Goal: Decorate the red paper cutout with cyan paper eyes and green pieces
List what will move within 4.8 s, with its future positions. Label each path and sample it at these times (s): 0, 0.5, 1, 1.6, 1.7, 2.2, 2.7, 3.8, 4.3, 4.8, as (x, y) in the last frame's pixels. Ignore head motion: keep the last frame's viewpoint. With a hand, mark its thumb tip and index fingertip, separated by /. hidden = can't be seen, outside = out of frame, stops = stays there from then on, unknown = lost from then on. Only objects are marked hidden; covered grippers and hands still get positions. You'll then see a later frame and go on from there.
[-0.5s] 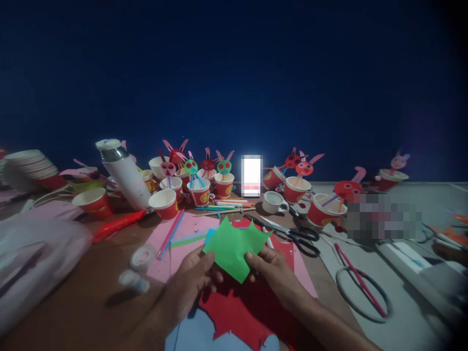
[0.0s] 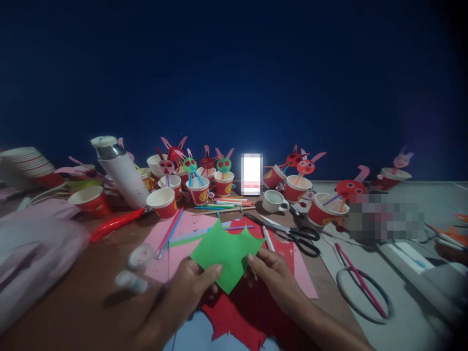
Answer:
green paper piece: (227, 255) (227, 256) (227, 257) (238, 257) (233, 253) (229, 249) (244, 252) (205, 240) (210, 238) (213, 228)
black-handled scissors: (291, 234) (291, 234) (291, 234) (291, 234) (291, 234) (291, 234) (291, 234) (291, 233) (296, 225) (279, 251)
left hand: (221, 263)/(215, 289) (221, 264)/(217, 281) (220, 263)/(216, 280) (236, 274)/(239, 256) (236, 275)/(238, 255) (226, 258)/(229, 255) (240, 276)/(239, 287) (208, 246)/(204, 250) (213, 247)/(210, 247) (215, 240)/(214, 232)
right hand: (245, 255)/(247, 269) (250, 253)/(253, 271) (250, 252)/(252, 270) (252, 267)/(241, 258) (249, 272)/(237, 262) (247, 263)/(247, 275) (249, 260)/(247, 277) (311, 243)/(296, 229) (306, 243)/(290, 233) unknown

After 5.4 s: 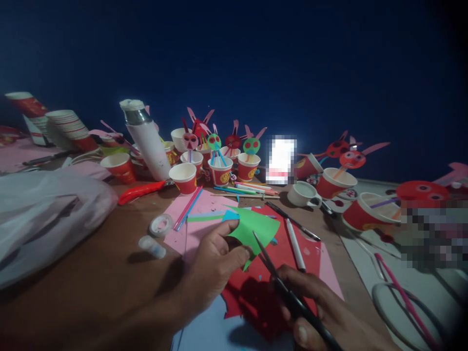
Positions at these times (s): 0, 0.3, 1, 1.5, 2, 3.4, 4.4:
green paper piece: (253, 230) (258, 233) (260, 235) (259, 235) (257, 236) (258, 232) (242, 217)
black-handled scissors: (284, 289) (286, 291) (284, 290) (283, 289) (283, 289) (284, 289) (294, 303)
left hand: (258, 250)/(252, 224) (265, 258)/(260, 227) (263, 255)/(257, 227) (262, 255)/(257, 229) (265, 255)/(256, 228) (260, 258)/(254, 232) (240, 226)/(231, 230)
right hand: (291, 332)/(272, 286) (294, 342)/(280, 313) (290, 339)/(280, 313) (288, 334)/(278, 312) (288, 333)/(276, 309) (282, 326)/(279, 312) (296, 344)/(286, 317)

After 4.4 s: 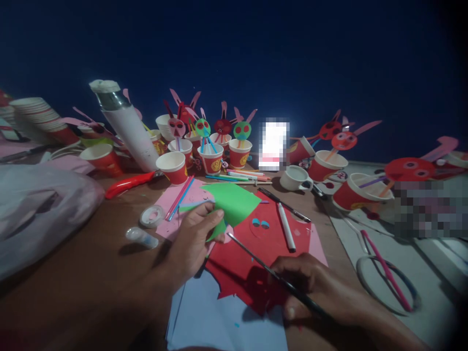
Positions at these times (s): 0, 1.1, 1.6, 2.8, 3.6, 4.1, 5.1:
green paper piece: (231, 203) (239, 203) (238, 204) (247, 216) (245, 213) (250, 222) (251, 230)
black-handled scissors: (282, 281) (312, 217) (311, 218) stops
left hand: (229, 212)/(220, 216) (233, 216)/(225, 221) (232, 216)/(224, 219) (239, 225)/(236, 226) (246, 230)/(241, 225) (248, 233)/(245, 222) (250, 233)/(244, 241)
right hand: (283, 317)/(275, 293) (318, 231)/(319, 213) (316, 231)/(320, 216) (268, 234)/(271, 237) (258, 229)/(265, 241) (259, 228)/(258, 230) (258, 236)/(261, 247)

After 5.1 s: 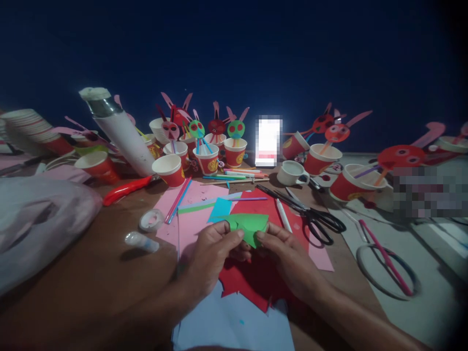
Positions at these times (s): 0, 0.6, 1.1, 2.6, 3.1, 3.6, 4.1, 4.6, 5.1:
left hand: (248, 230)/(243, 239) (245, 231)/(242, 243) (246, 230)/(241, 242) (254, 237)/(249, 248) stops

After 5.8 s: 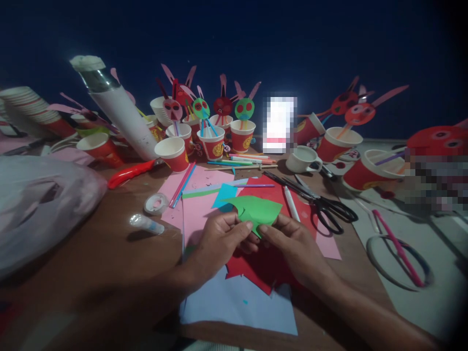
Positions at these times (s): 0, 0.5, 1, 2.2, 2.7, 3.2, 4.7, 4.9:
green paper piece: (257, 213) (255, 209) (254, 210) (246, 203) (234, 194) (225, 188) (247, 205) (247, 205)
black-handled scissors: (318, 203) (318, 203) (318, 203) (347, 195) (313, 242) (307, 247) (284, 251) (284, 250)
left hand: (257, 223)/(255, 233) (262, 224)/(255, 232) (263, 226)/(255, 233) (246, 215)/(242, 225) (237, 206)/(236, 219) (226, 196)/(225, 209) (246, 217)/(245, 228) (246, 217)/(245, 228)
right hand: (258, 226)/(261, 232) (258, 227)/(258, 232) (258, 227)/(258, 232) (345, 204)/(334, 189) (323, 265)/(299, 231) (317, 281)/(292, 248) (291, 274)/(277, 251) (291, 274)/(277, 250)

